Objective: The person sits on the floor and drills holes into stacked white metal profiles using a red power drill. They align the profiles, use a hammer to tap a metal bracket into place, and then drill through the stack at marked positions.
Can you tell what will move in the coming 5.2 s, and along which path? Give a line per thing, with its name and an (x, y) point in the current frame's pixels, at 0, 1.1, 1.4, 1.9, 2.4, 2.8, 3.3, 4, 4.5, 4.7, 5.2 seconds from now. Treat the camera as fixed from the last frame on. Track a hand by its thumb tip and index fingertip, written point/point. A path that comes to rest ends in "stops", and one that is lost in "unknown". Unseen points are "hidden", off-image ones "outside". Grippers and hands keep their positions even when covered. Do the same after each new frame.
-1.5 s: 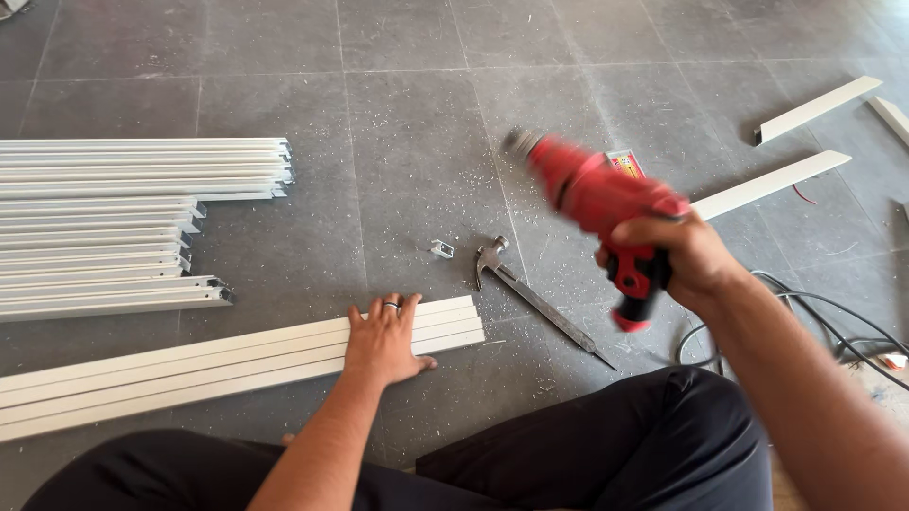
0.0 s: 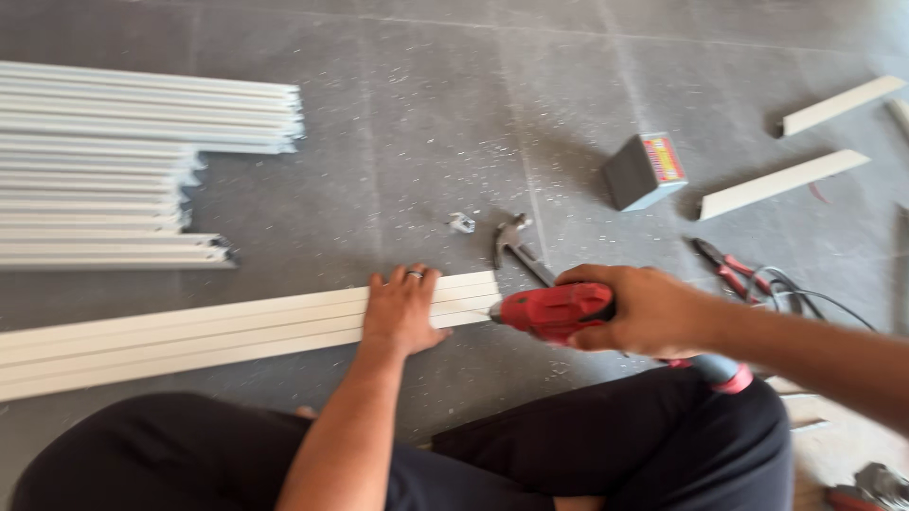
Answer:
red power drill: (561, 309) (534, 297) (532, 298) (534, 307) (526, 312) (563, 285) (616, 266) (609, 311) (606, 321) (596, 325) (583, 317)
long white metal profile: (244, 351) (244, 351) (244, 351) (244, 351) (244, 351) (244, 351) (245, 358) (254, 395) stops
long white metal profile: (244, 336) (244, 336) (244, 336) (244, 336) (244, 336) (244, 336) (243, 341) (243, 356) (248, 351) stops
left hand: (444, 337)/(430, 275) (445, 331)/(433, 272) (447, 333)/(434, 276) (447, 334)/(434, 274) (452, 336)/(438, 277) (454, 341)/(438, 276) (432, 331)/(437, 317) (458, 349)/(462, 323) (447, 330)/(452, 316) (467, 327)/(463, 309) (470, 327)/(466, 306)
right hand: (571, 344)/(562, 284) (568, 337)/(526, 275) (571, 339)/(523, 278) (575, 339)/(517, 288) (575, 338)/(511, 299) (609, 327)/(549, 258) (620, 294)/(616, 234) (629, 347)/(609, 283) (631, 366)/(602, 285) (620, 369)/(589, 289) (610, 359)/(579, 285)

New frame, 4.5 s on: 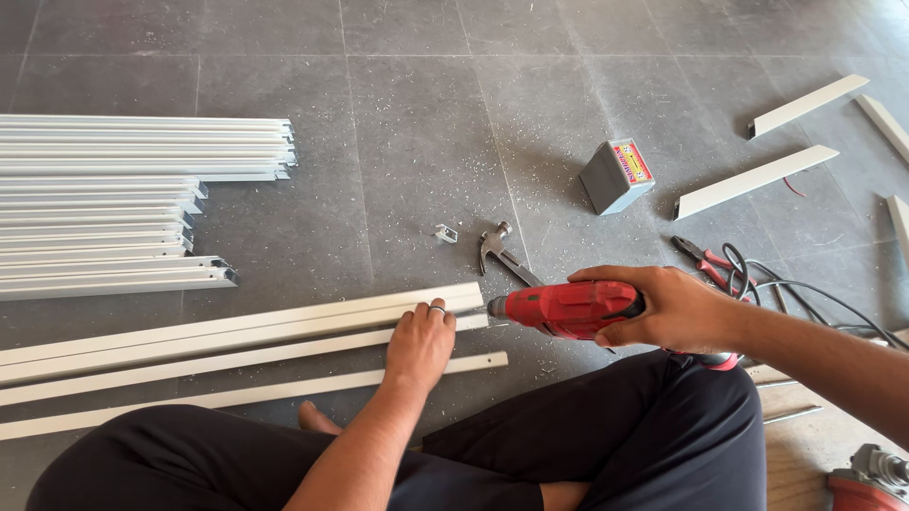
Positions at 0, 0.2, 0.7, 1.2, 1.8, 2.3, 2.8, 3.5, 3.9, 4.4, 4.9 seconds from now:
red power drill: (571, 308) (563, 313) (552, 307) (541, 307) (512, 292) (497, 293) (498, 295) (534, 232) (548, 276) (541, 286) (531, 288)
long white metal profile: (241, 334) (241, 334) (241, 334) (241, 334) (241, 334) (241, 334) (241, 334) (241, 334) (232, 350) (227, 331) (232, 332)
long white metal profile: (241, 321) (241, 321) (241, 321) (241, 321) (241, 321) (241, 321) (241, 321) (241, 321) (232, 333) (226, 317) (236, 302)
left hand: (434, 332)/(439, 319) (453, 328)/(449, 312) (456, 328)/(452, 309) (454, 326)/(451, 311) (454, 326)/(451, 313) (453, 326)/(450, 310) (455, 329)/(452, 312) (468, 387)/(461, 324) (451, 356)/(451, 323) (431, 321)/(439, 303) (447, 315)/(443, 300)
right hand: (594, 349)/(568, 277) (585, 352)/(557, 281) (577, 345)/(549, 279) (577, 342)/(524, 280) (557, 316)/(492, 279) (545, 309)/(481, 280) (548, 309)/(480, 288) (565, 271)/(523, 204) (579, 312)/(538, 250) (571, 323)/(531, 260) (562, 324)/(523, 262)

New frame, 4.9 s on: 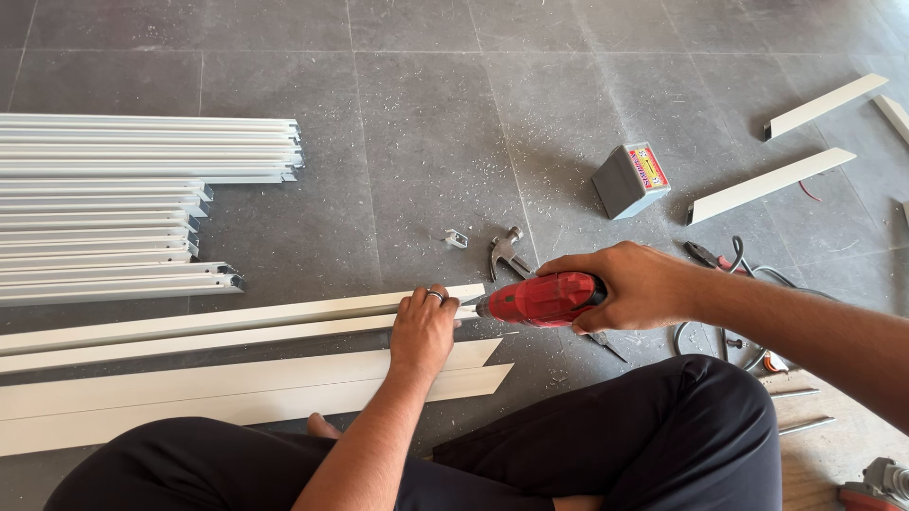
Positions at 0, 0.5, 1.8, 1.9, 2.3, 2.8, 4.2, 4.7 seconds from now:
red power drill: (545, 299) (528, 291) (568, 275) (566, 275) (565, 275) (514, 281) (496, 296) (499, 285)
right hand: (577, 337)/(537, 273) (557, 327)/(524, 269) (569, 287)/(553, 260) (569, 287)/(550, 261) (563, 287)/(550, 263) (517, 308)/(516, 267) (529, 325)/(500, 283) (531, 317)/(500, 275)

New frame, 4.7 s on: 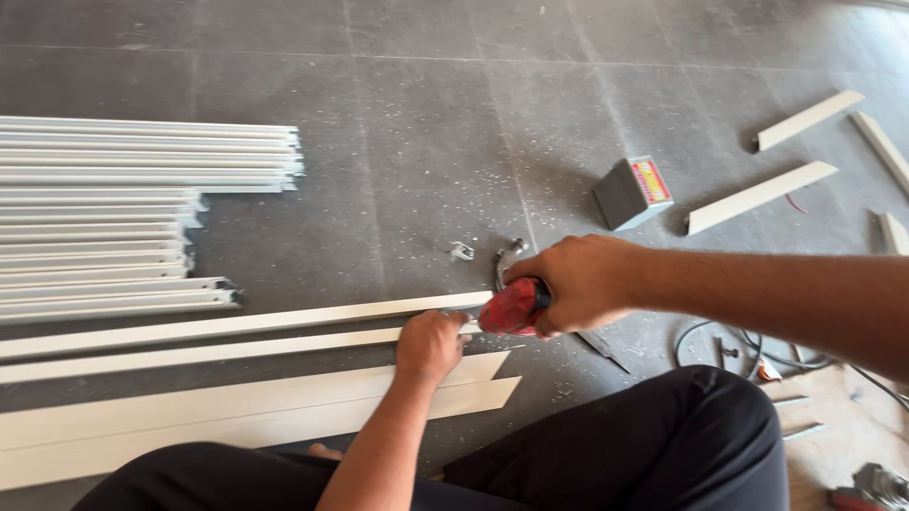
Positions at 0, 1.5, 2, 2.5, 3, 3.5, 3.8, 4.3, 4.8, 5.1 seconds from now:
red power drill: (514, 307) (537, 279) (513, 281) (506, 289) (515, 273) (599, 268) (590, 257) (584, 271) (598, 278) (598, 278)
long white metal profile: (253, 396) (253, 396) (253, 396) (253, 396) (253, 396) (253, 396) (253, 396) (253, 396) (253, 396) (215, 413)
left hand: (469, 339)/(465, 320) (464, 316)/(458, 294) (463, 313)/(456, 296) (463, 317)/(455, 300) (461, 318)/(454, 301) (476, 324)/(449, 274) (458, 393)/(447, 347) (443, 415)/(420, 355) (368, 394)/(354, 362) (350, 386)/(352, 369)
right hand: (548, 341)/(513, 296) (556, 314)/(535, 261) (550, 310)/(503, 269) (548, 302)/(498, 276) (544, 305)/(505, 259) (628, 259)/(595, 251) (627, 245)/(586, 247) (617, 256)/(577, 267) (565, 288)/(563, 278) (488, 383)/(494, 350)

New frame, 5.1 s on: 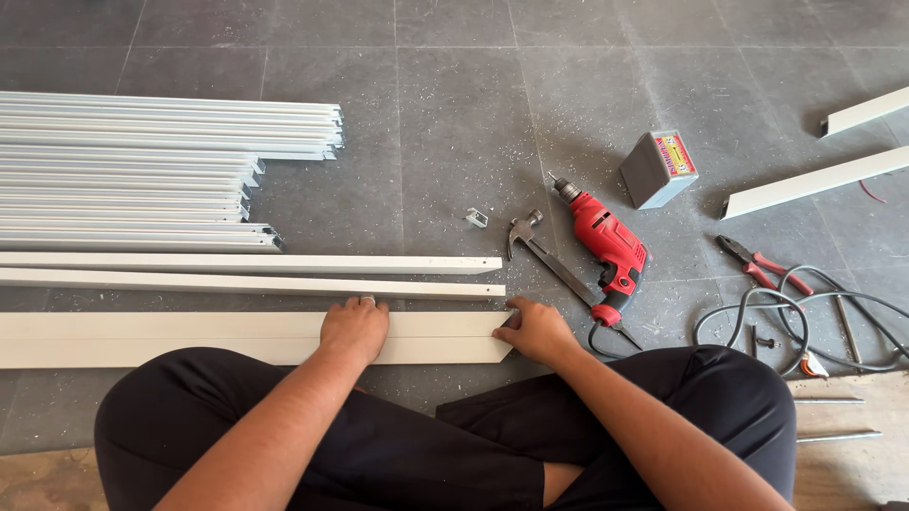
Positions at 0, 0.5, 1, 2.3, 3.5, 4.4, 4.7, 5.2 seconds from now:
red power drill: (611, 244) (611, 244) (611, 244) (611, 244) (611, 244) (644, 179) (633, 141) (558, 217)
long white metal profile: (256, 351) (256, 351) (259, 349) (228, 314) (265, 297) (275, 296) stops
long white metal profile: (256, 325) (250, 320) (255, 297) hidden (265, 308) (276, 305) stops
long white metal profile: (253, 284) (253, 284) (253, 284) hidden (266, 318) (278, 318) stops
long white metal profile: (250, 263) (250, 263) (251, 272) hidden (266, 331) (280, 331) stops
left hand: (370, 327)/(374, 315) (354, 316)/(367, 292) (357, 305)/(360, 266) (375, 322)/(383, 320) (421, 339)/(408, 268) (441, 325)/(419, 271) (435, 326)/(422, 270) (440, 321)/(431, 267)
right hand: (495, 337)/(506, 310) (493, 320)/(507, 305) (472, 362)/(461, 324) (448, 326)/(421, 302) (455, 287)/(489, 255) (661, 203)/(637, 204) (643, 154)/(625, 134) (565, 233)/(548, 192)

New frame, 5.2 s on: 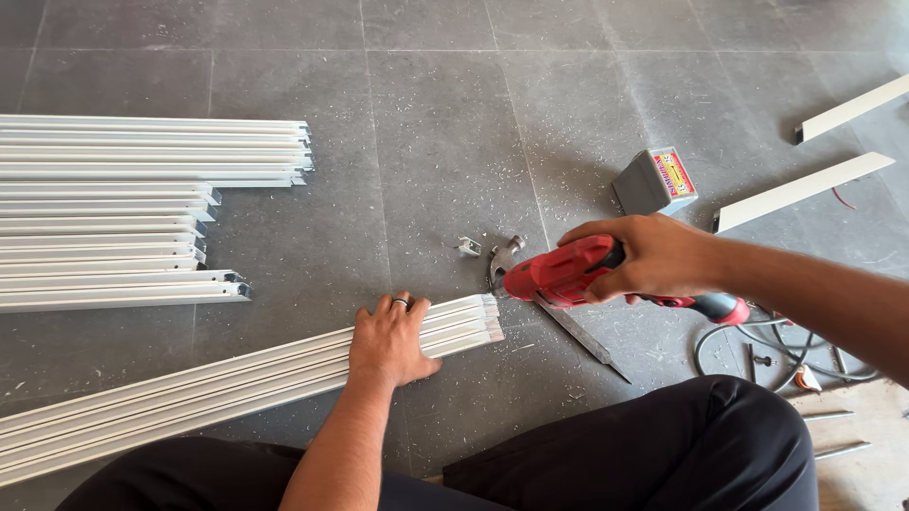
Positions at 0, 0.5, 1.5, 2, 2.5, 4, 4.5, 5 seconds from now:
red power drill: (571, 273) (550, 273) (503, 275) (511, 284) (506, 280) (588, 281) (599, 289) (571, 289)
right hand: (586, 299)/(559, 244) (567, 302)/(547, 251) (504, 295)/(509, 266) (516, 312)/(518, 271) (515, 310)/(513, 267) (610, 282)/(586, 279) (619, 284)/(594, 294) (603, 310)/(574, 266)

